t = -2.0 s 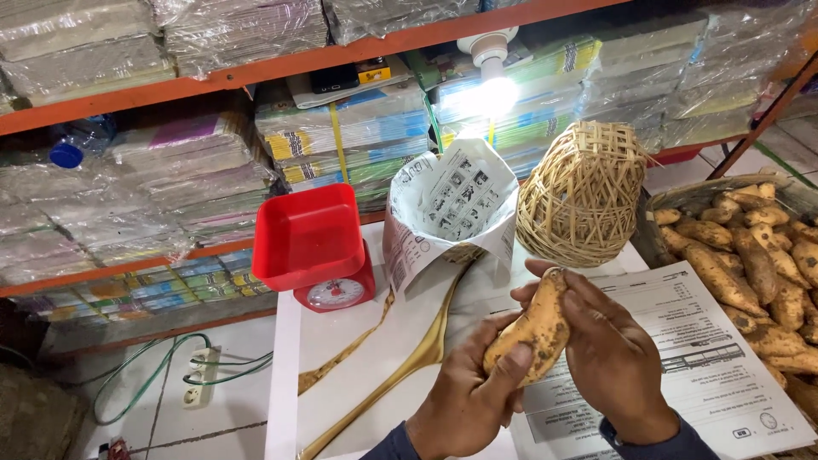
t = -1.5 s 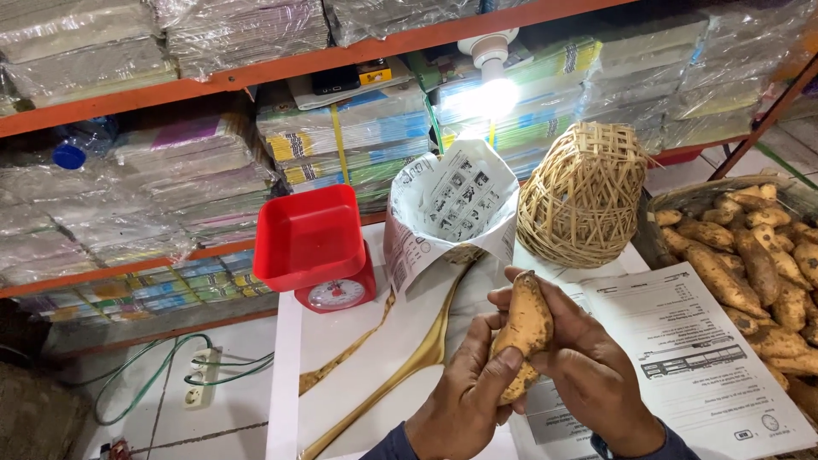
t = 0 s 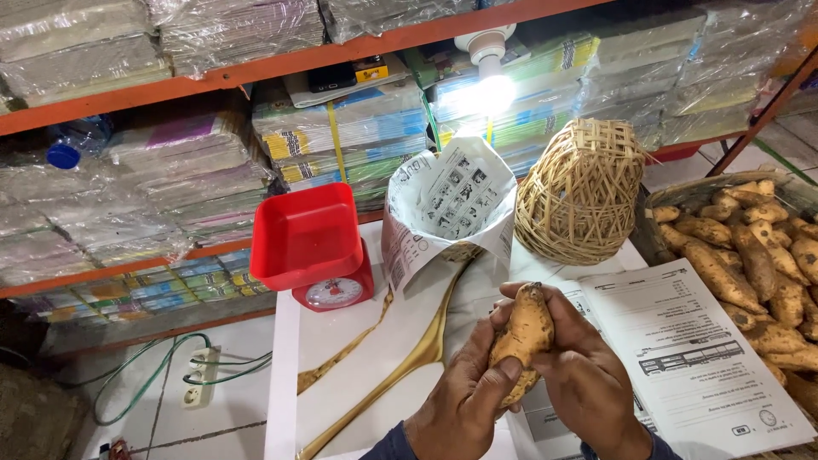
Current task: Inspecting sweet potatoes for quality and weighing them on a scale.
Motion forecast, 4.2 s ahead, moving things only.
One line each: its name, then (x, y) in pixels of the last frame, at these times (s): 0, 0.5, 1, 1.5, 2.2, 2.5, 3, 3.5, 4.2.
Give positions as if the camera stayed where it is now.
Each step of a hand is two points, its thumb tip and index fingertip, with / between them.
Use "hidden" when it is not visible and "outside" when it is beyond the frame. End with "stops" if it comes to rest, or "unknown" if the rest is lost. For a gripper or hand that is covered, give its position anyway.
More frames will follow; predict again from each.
left hand: (511, 356)/(522, 303) (511, 357)/(521, 306) (506, 358)/(522, 308) (506, 362)/(525, 305) (515, 363)/(538, 316) (522, 367)/(542, 336) (517, 363)/(540, 318) (517, 360)/(540, 329) (500, 334)/(531, 309)
right hand: (539, 357)/(517, 293) (532, 361)/(508, 294) (539, 341)/(517, 288) (543, 329)/(515, 305) (545, 374)/(517, 288) (553, 354)/(533, 301) (543, 376)/(512, 297) (555, 348)/(517, 306) (550, 342)/(522, 282)

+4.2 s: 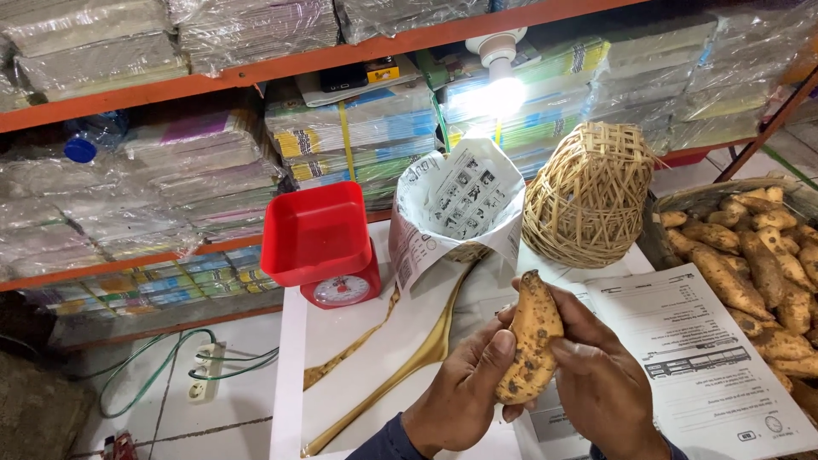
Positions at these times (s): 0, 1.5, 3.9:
long curved sweet potato: (529, 339) (498, 359) (321, 220)
left hand: (507, 333)/(538, 309) (470, 313)/(496, 295) (463, 451)/(468, 438)
right hand: (557, 342)/(529, 282) (505, 340)/(494, 291) (332, 231)/(310, 195)

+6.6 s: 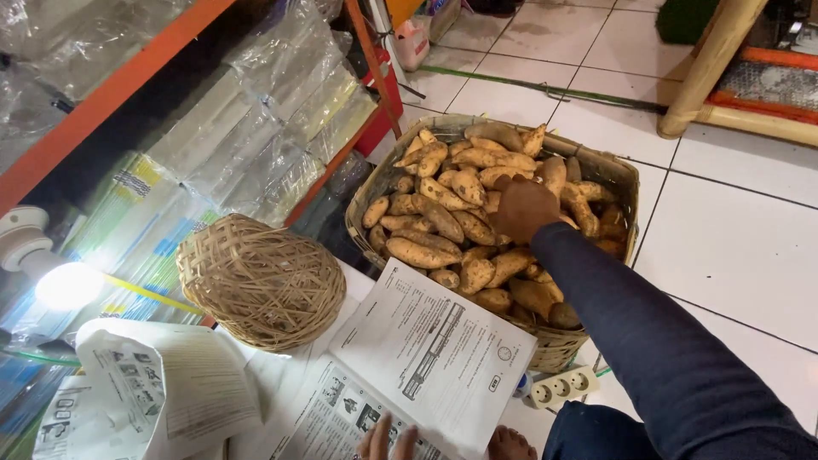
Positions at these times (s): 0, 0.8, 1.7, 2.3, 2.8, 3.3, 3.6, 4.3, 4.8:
plump oval sweet potato: hidden (520, 207) (481, 278) outside outside outside outside outside outside
left hand: (432, 456)/(410, 426) outside/(426, 422) (453, 425)/(438, 375) outside outside outside outside outside outside
right hand: (487, 217)/(496, 186) (518, 219)/(507, 187) (512, 228)/(442, 232) (377, 459)/outside outside outside outside outside outside

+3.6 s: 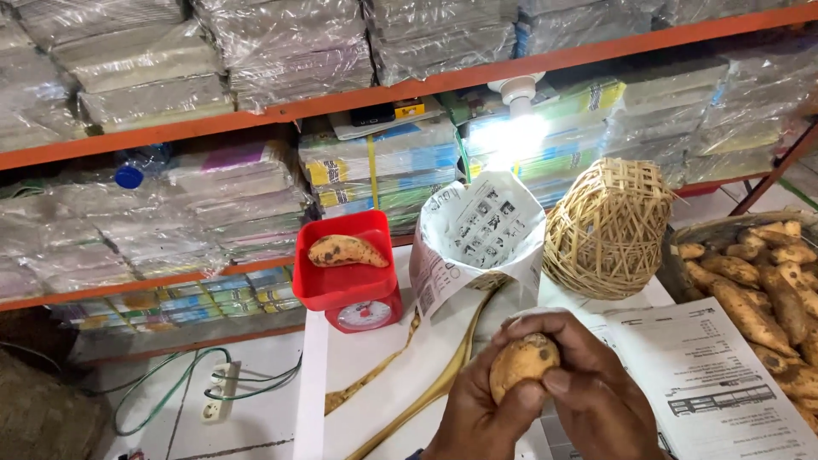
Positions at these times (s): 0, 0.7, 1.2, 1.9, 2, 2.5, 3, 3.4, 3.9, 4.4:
plump oval sweet potato: (524, 367) (515, 382) (527, 384) (525, 390) (524, 387) (522, 386) (519, 382) (517, 385) (516, 390) (512, 401)
left hand: (535, 381)/(547, 353) (517, 390)/(538, 373) (504, 366)/(546, 345) (511, 376)/(546, 348) (511, 380)/(545, 352) (523, 385)/(546, 340) (517, 383)/(535, 343) (506, 377)/(533, 335) (500, 372)/(536, 349) (510, 399)/(547, 348)
right hand: (553, 378)/(515, 334) (543, 358)/(491, 350) (560, 351)/(499, 337) (551, 388)/(491, 344) (548, 405)/(490, 344) (546, 391)/(500, 366) (542, 395)/(494, 350) (539, 372)/(493, 350) (547, 396)/(491, 348) (544, 413)/(490, 364)

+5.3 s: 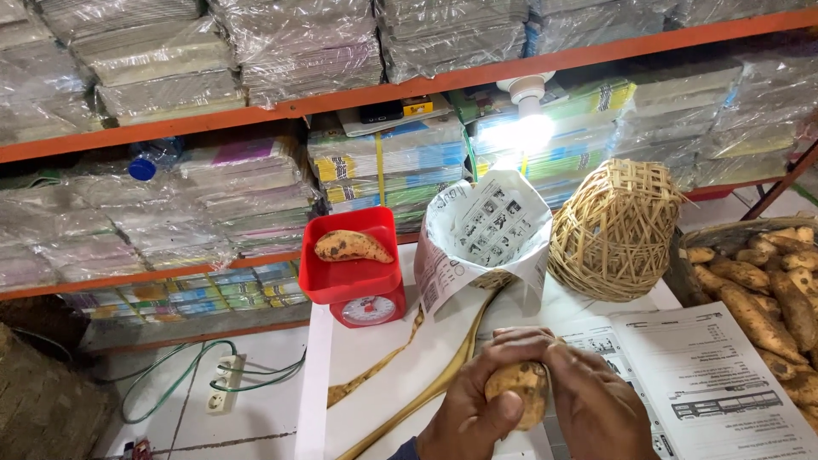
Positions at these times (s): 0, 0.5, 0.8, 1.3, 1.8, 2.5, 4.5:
plump oval sweet potato: (516, 392) (518, 400) (516, 399) (518, 399) (520, 406) (488, 368) (463, 370)
left hand: (512, 398)/(547, 347) (517, 393)/(548, 352) (520, 402)/(540, 345) (521, 402)/(546, 352) (524, 408)/(541, 351) (461, 323)/(499, 364) (442, 355)/(472, 351)
right hand: (561, 350)/(509, 348) (547, 389)/(495, 367) (550, 381)/(499, 368) (542, 406)/(496, 373) (569, 349)/(499, 380) outside unknown

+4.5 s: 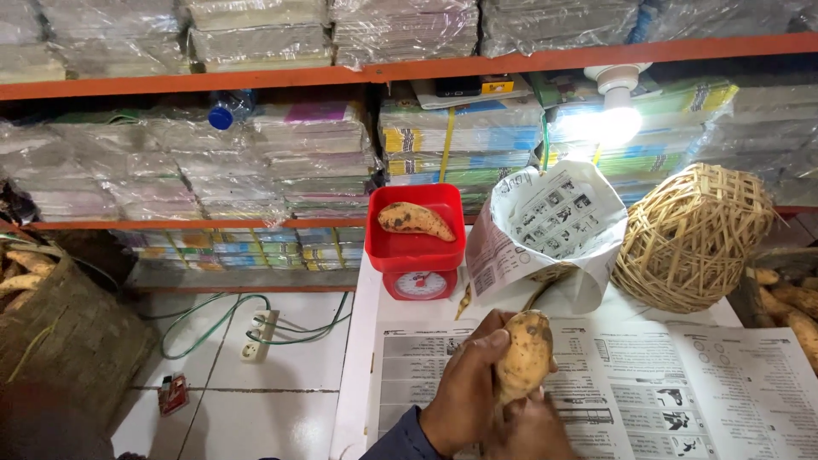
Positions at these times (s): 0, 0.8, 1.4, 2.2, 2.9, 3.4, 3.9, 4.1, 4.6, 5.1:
plump oval sweet potato: (523, 356) (549, 383) (570, 380) (577, 386) (568, 385) (573, 380) (577, 367) (581, 367) (580, 378) (583, 371)
left hand: (505, 339)/(532, 339) (550, 381)/(572, 349) (562, 359)/(597, 340) (571, 373)/(602, 350) (555, 374)/(575, 341) (575, 376)/(602, 347) (580, 393)/(592, 347) (590, 395)/(591, 344) (574, 375)/(600, 341) (577, 373)/(593, 336)

